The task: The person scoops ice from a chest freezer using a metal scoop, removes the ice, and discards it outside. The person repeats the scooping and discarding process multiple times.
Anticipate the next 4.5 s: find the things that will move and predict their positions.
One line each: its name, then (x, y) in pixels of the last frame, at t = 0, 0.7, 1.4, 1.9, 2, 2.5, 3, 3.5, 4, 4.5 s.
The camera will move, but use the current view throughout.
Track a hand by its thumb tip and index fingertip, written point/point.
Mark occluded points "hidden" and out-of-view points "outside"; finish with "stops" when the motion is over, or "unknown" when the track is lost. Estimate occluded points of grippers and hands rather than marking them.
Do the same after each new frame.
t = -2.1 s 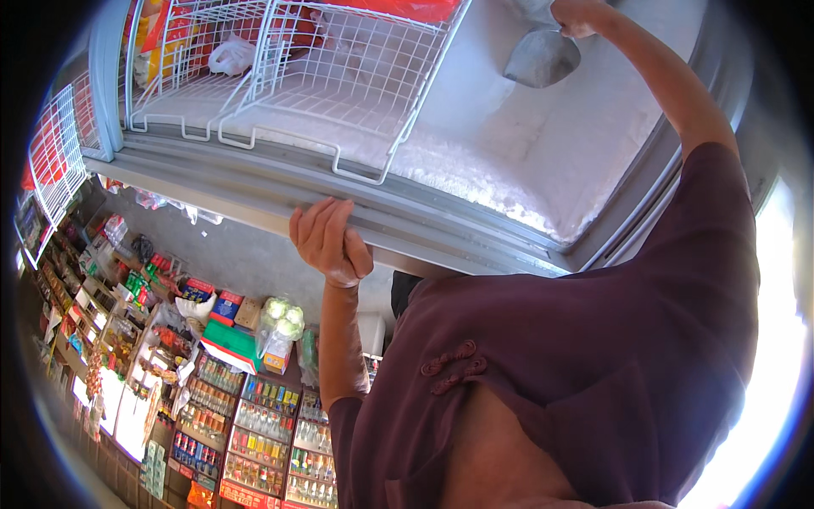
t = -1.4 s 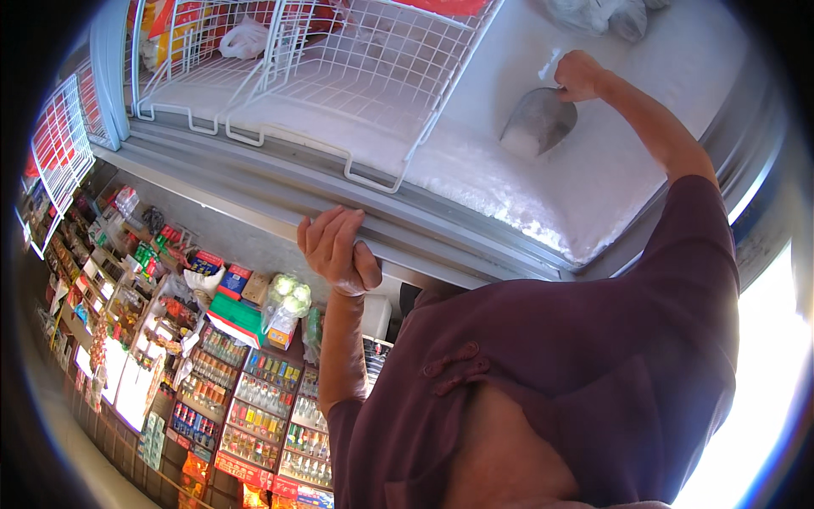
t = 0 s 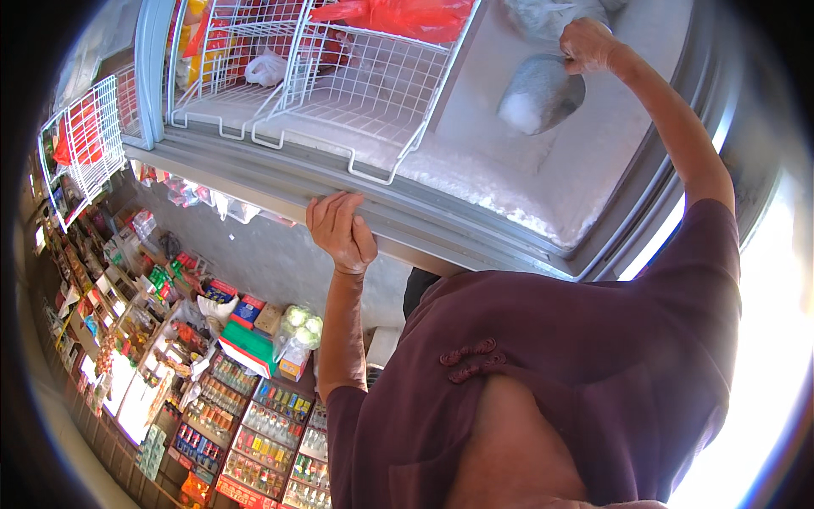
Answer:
metal scoop: (543, 92) (547, 122) (530, 132) (510, 98) (503, 114) (503, 115) (536, 95) (510, 109) (502, 97) (472, 108)
pile of white crushed ice: (520, 112) (534, 144) (516, 154) (494, 118) (487, 133) (487, 138) (500, 121) (485, 133) (484, 113) (462, 123)
right hand: (573, 61)/(580, 56) (560, 91)/(561, 85) (546, 100)/(547, 93) (532, 71)/(538, 68) (525, 81)/(531, 78) (526, 81)/(529, 75) (575, 59)/(589, 52) (540, 68)/(548, 63) (523, 65)/(529, 62) (471, 72)/(473, 69)

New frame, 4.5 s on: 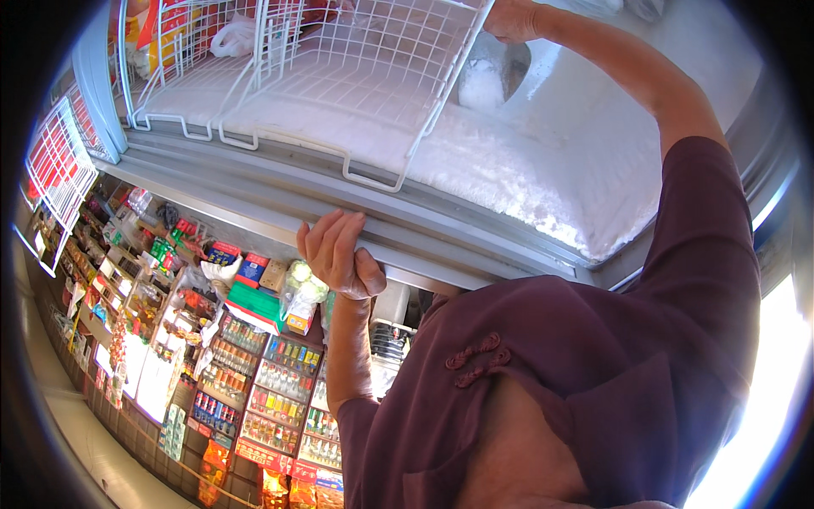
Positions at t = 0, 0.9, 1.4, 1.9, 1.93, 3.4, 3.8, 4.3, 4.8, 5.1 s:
metal scoop: (493, 70) (526, 86) (542, 98) (565, 104) (566, 104) (447, 69) (334, 54) (290, 64) (296, 70) (292, 71)
pile of white crushed ice: (481, 87) (520, 105) (542, 121) (556, 127) (555, 127) (428, 142) (339, 121) (301, 97) (303, 102) (295, 106)
left hand: (363, 247)/(361, 216) (361, 248)/(359, 215) (360, 251)/(356, 218) (360, 250)/(355, 218) (359, 250)/(355, 217) (362, 118)/(374, 118) (270, 135)/(291, 127) (225, 119)/(261, 113) (220, 122)/(261, 120) (217, 130)/(256, 123)
right hand: (494, 27)/(497, 24) (535, 50)/(535, 51) (547, 57)/(547, 61) (568, 64)/(570, 64) (573, 65)/(574, 65) outside (564, 22)/(569, 27) (566, 111)/(569, 111) (527, 126)/(531, 132) (481, 112)/(489, 111)

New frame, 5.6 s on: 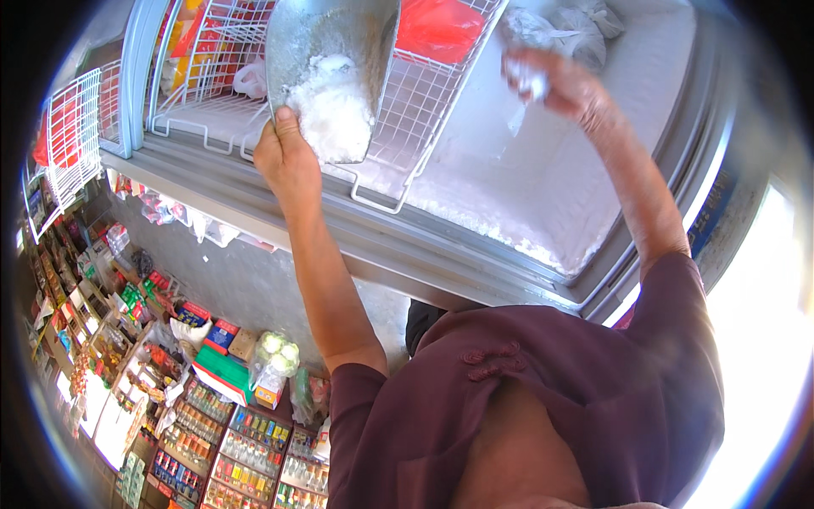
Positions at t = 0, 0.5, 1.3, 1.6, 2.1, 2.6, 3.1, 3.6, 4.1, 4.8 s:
metal scoop: (331, 70) (348, 68) (328, 85) (339, 78) (405, 75) (411, 372) (366, 381) (364, 395) (425, 422) (474, 432)
clear plastic door curtain strip: hidden hidden hidden hidden hidden hidden hidden (545, 435) (545, 435) (603, 448)
pile of white crushed ice: (333, 115) (343, 113) (328, 127) (333, 114) (390, 124) (389, 370) (342, 379) (343, 389) (448, 417) (490, 432)
left hand: (285, 104)/(297, 114) (296, 108)/(304, 115) (274, 129)/(286, 142) (281, 113)/(293, 121) (340, 117)/(355, 119) (359, 363)/(356, 341) (323, 379)/(315, 363) (277, 348)/(278, 319) (427, 482)/(436, 489) (529, 493)/(537, 495)
right hand: (513, 54)/(504, 63) outside (491, 164)/(497, 165) (441, 142)/(436, 142) unknown

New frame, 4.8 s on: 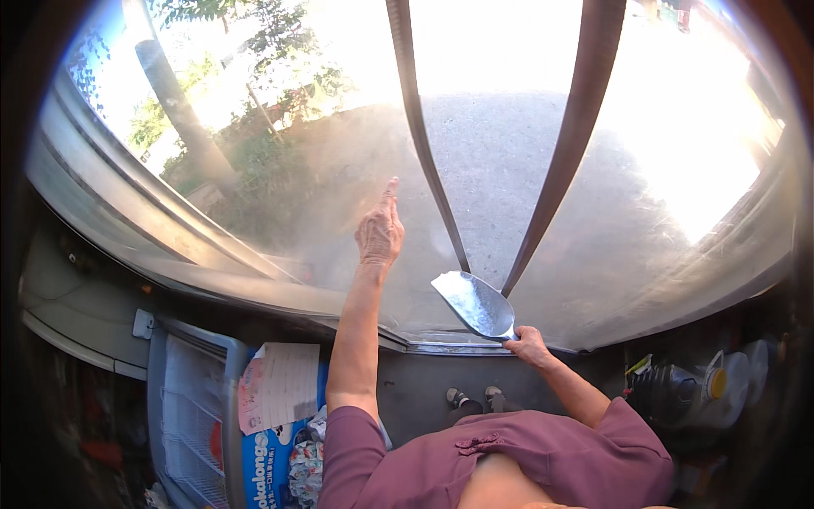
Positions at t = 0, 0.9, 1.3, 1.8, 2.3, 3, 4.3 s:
metal scoop: (477, 307) (509, 224) (499, 180) (388, 139) (407, 187) (549, 226) (595, 317)
clear plastic door curtain strip: (337, 178) (265, 253) (248, 398) (317, 414) (315, 414) (341, 354) (334, 368)
pile of white crushed ice: (458, 291) (508, 216) (507, 172) (311, 179) hidden hidden hidden
left hand: (395, 204)/(394, 184) (294, 279)/(295, 265) (302, 329)/(302, 321) (307, 336)/(306, 326) (306, 336)/(304, 326) (293, 339)/(290, 330) (281, 348)/(278, 340)
right hand: (507, 343)/(512, 341) (498, 251)/(500, 251) (464, 213)/(470, 208) (390, 181)/(394, 173) (420, 215)/(418, 213) (560, 258)/(559, 252) (612, 321)/(613, 324)

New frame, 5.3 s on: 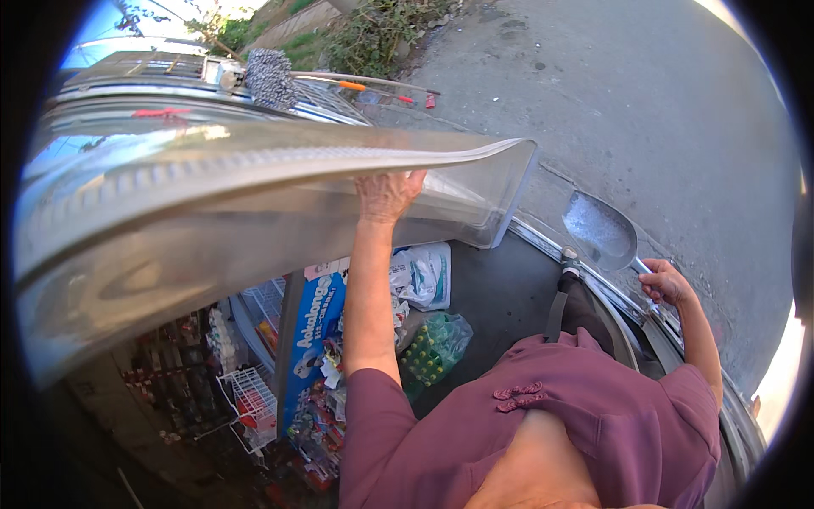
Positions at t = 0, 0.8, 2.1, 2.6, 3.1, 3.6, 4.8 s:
metal scoop: (602, 232) (443, 387) (326, 419) (289, 382) (288, 370) (288, 361) (329, 385)
left hand: (422, 165)/(408, 140) (469, 493)/(473, 490) (355, 426)/(363, 409) (306, 379)/(309, 371) (301, 362)/(305, 357) (301, 359)/(304, 354) (336, 380)/(338, 374)
right hand: (641, 280)/(635, 274) (475, 381)/(476, 380) (351, 420)/(354, 415) (304, 343)/(291, 341) (306, 287)/(296, 292) (306, 288)/(295, 291) (391, 200)/(396, 194)

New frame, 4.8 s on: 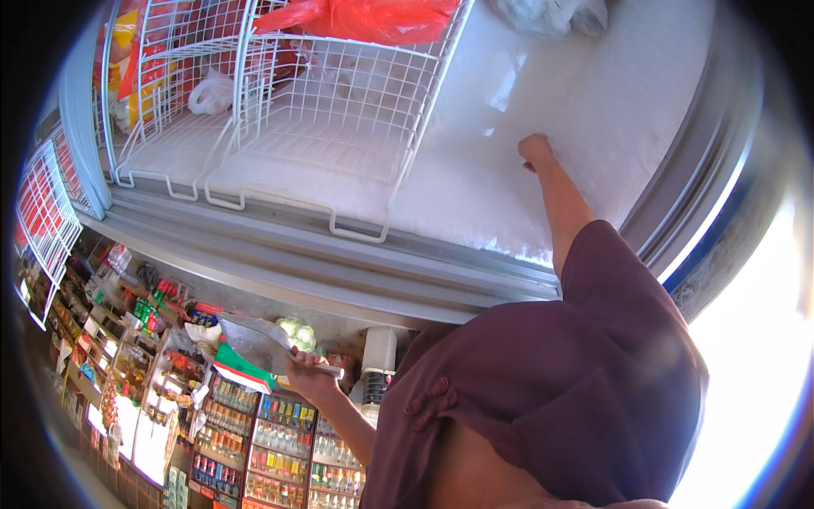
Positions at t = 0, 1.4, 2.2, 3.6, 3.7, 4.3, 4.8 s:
metal scoop: (258, 341) (260, 325) (266, 311) (299, 315) (297, 311) (294, 303) (288, 308)
white wire basket with red bag: (343, 89) (343, 89) (314, 47) (526, 150) (542, 146) (543, 138) (547, 172)
left hand: (286, 356)/(293, 349) (287, 339)/(294, 329) (294, 327)/(301, 316) (329, 329)/(337, 318) (327, 326)/(334, 315) (325, 320)/(332, 309) (321, 323)/(328, 313)
right hand: (524, 147)/(530, 149) (519, 149)/(534, 134) (427, 84)/(425, 79) (565, 102)/(567, 98) (572, 106)/(574, 111) (584, 106)/(574, 101) (567, 103)/(562, 93)

